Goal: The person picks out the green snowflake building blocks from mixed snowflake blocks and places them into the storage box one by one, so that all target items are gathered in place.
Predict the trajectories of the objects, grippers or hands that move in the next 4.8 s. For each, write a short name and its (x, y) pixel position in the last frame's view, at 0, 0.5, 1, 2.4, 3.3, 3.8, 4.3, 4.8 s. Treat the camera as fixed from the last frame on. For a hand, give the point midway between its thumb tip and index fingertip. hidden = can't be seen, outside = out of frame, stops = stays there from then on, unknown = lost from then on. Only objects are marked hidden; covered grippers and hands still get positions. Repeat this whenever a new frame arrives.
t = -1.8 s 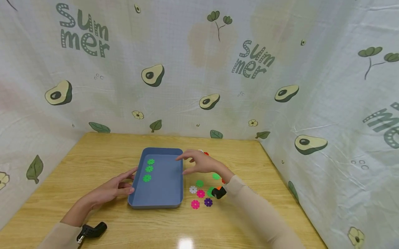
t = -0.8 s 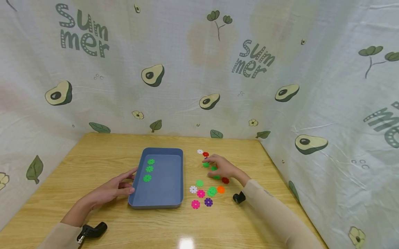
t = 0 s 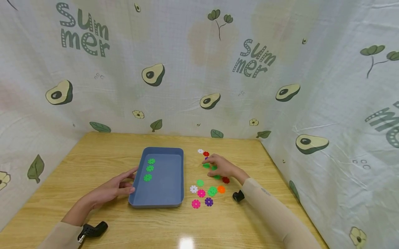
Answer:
green snowflake block: (206, 166) (206, 169) (207, 170) (206, 171) (182, 173) (169, 175) (161, 181) (153, 185)
right hand: (206, 171) (206, 171) (206, 174) (205, 174) (181, 176) (167, 179) (158, 185) (149, 189)

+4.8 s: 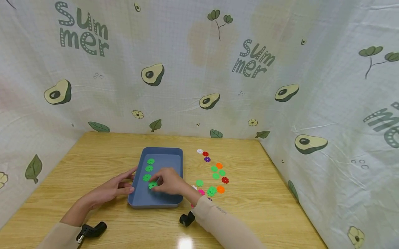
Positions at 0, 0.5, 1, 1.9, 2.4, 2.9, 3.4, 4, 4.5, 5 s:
green snowflake block: (153, 185) (148, 188) (146, 189) stops
right hand: (149, 189) (144, 192) (142, 193) (141, 193) (140, 194) (140, 194) (140, 194) (143, 194) (156, 191) (189, 182)

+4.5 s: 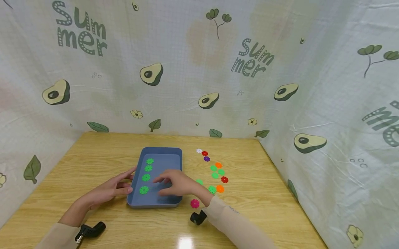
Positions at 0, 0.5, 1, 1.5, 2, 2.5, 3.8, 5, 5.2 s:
green snowflake block: (212, 189) (212, 189) (212, 189) (212, 189) (212, 188) (212, 186) (172, 184) (146, 198) (144, 198)
right hand: (155, 191) (189, 182) (201, 184) (210, 191) (212, 191) (212, 190) (171, 188) (142, 201) (140, 201)

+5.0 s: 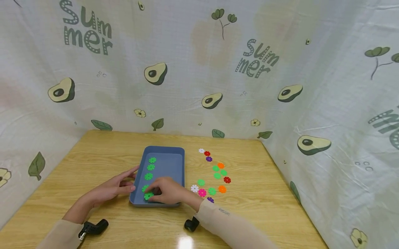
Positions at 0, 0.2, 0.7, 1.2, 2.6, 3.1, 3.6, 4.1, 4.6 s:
right hand: (145, 200) (143, 200) (142, 201) (140, 202) (140, 202) (139, 201) (145, 199) (168, 192) (192, 182)

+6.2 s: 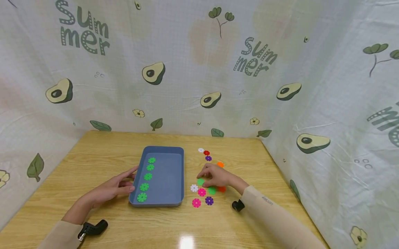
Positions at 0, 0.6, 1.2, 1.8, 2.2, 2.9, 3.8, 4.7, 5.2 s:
green snowflake block: (201, 182) (200, 181) (200, 181) (201, 181) (200, 179) (196, 166) (176, 156) (173, 159) (172, 161)
right hand: (200, 185) (200, 184) (200, 185) (200, 185) (200, 182) (195, 169) (175, 159) (171, 161) (170, 162)

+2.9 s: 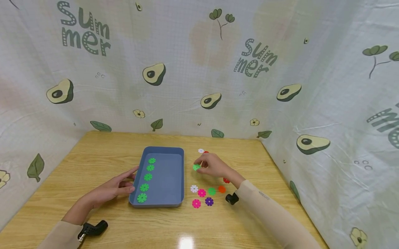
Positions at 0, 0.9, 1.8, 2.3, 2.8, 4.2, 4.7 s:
green snowflake block: (196, 167) (177, 156) (173, 159) stops
right hand: (195, 170) (176, 159) (172, 161) (170, 163) (169, 163) (170, 161) (181, 164)

